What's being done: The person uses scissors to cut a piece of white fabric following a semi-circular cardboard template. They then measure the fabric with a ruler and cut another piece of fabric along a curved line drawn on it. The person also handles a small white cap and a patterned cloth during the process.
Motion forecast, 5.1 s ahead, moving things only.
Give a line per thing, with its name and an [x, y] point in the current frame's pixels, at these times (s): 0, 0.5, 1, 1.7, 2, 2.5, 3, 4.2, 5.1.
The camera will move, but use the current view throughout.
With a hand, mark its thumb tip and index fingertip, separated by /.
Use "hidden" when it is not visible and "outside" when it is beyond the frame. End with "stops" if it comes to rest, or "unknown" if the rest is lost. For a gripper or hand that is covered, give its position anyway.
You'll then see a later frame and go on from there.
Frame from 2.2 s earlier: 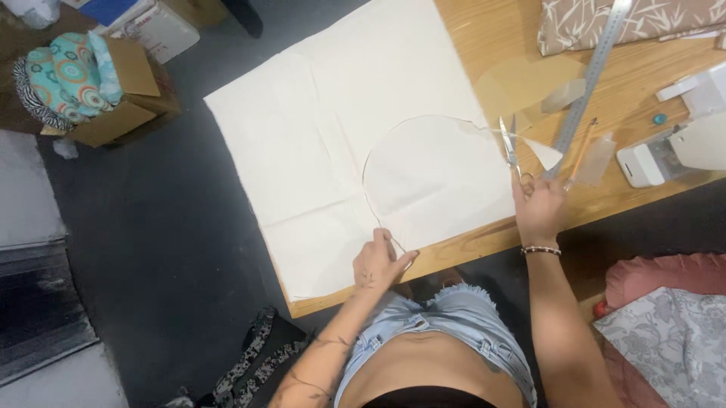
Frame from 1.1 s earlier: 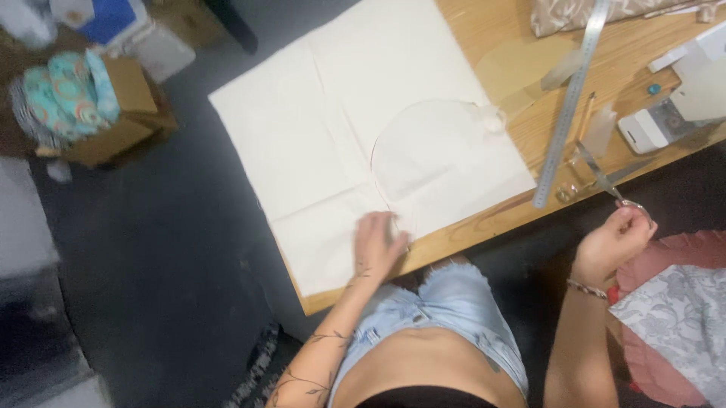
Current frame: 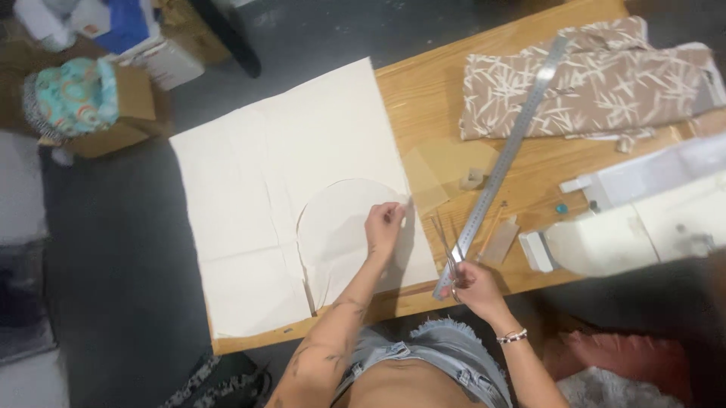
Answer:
metal scissors: [453, 258] [381, 202] [378, 200] [381, 210] [366, 255] [354, 305] [321, 331] [310, 334] [319, 319]
large white fabric: [297, 198] [299, 199] [301, 200] [302, 200] [302, 200] [299, 204] [301, 200] [304, 212] [305, 209]
thin white fabric scrap: [402, 211] [360, 212] [351, 217] [322, 243] [293, 299] [295, 314] [291, 313] [288, 308] [288, 307]
left hand: [403, 208]/[398, 209] [355, 203]/[355, 203] [343, 213]/[347, 212] [291, 254]/[297, 250] [296, 294]/[284, 297] [303, 309]/[294, 318] [291, 311]/[293, 312] [296, 318]/[293, 311] [296, 318]/[293, 312]
right hand: [441, 290]/[448, 282] [395, 210]/[385, 229] [382, 210]/[385, 226] [385, 223]/[389, 235] [380, 271]/[381, 283] [363, 328]/[376, 323] [325, 349]/[338, 364] [308, 354]/[304, 367] [312, 339]/[320, 351]

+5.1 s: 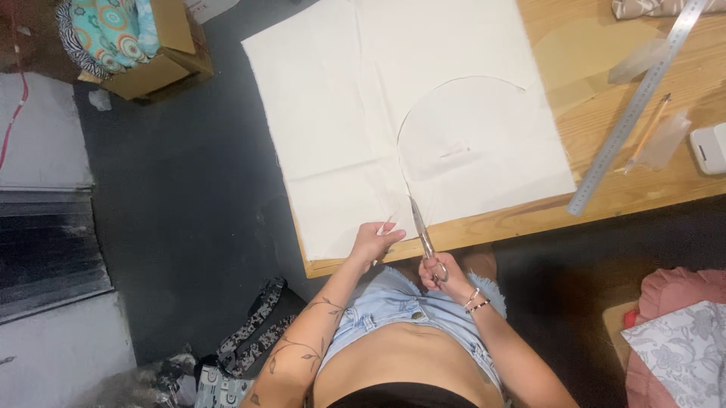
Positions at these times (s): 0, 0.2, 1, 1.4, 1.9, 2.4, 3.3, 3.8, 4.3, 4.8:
metal scissors: [424, 238] [423, 232] [444, 197] [459, 186] [445, 171] [445, 171] [445, 171] [445, 171] [445, 171] [459, 152]
large white fabric: [403, 119] [401, 119] [401, 117] [401, 99] [401, 99] [401, 99] [401, 99] [401, 99] [401, 99] [406, 115]
thin white fabric scrap: [382, 229] [383, 229] [383, 230] [373, 218] [434, 192] [453, 162] outside hidden hidden hidden
left hand: [406, 234]/[397, 230] [408, 234]/[399, 229] [405, 235]/[399, 229] [374, 197]/[376, 218] [437, 174]/[435, 186] [450, 149]/[480, 154] outside [594, 63]/[590, 73] [409, 143]/[409, 142] [311, 220]/[293, 223]
right hand: [422, 257]/[429, 270] [429, 244]/[427, 265] [430, 213]/[438, 229] [486, 201]/[486, 194] [453, 158]/[450, 153] [460, 193]/[455, 174] outside outside [722, 79]/outside [470, 173]/[469, 159]

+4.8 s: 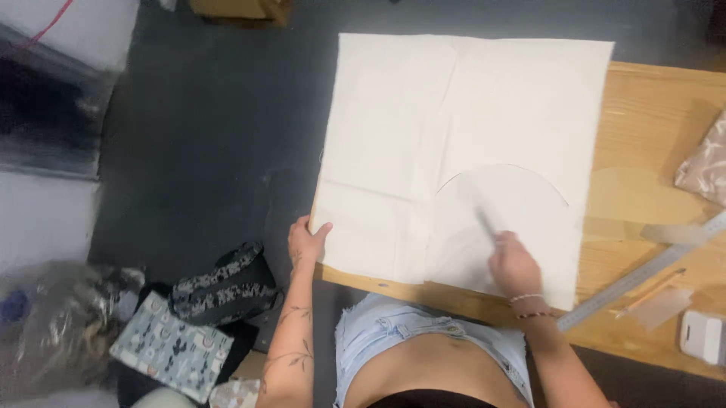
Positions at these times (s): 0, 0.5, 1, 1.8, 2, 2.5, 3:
metal scissors: [492, 230] [610, 258] [607, 267] stops
large white fabric: [456, 168] [453, 166] [447, 178] [464, 194] [472, 203] [478, 210] [470, 211]
left hand: [330, 225]/[311, 218] [331, 226]/[323, 233] [383, 173]/[380, 154] [473, 283]/[473, 261] [446, 260]/[444, 223] [438, 239]/[435, 218] [427, 177]/[423, 178]
right hand: [493, 253]/[497, 240] [597, 265]/[608, 278] [468, 272]/[479, 257] [497, 253]/[507, 242] [494, 263]/[501, 256] [492, 267]/[506, 276] [522, 214]/[532, 220]

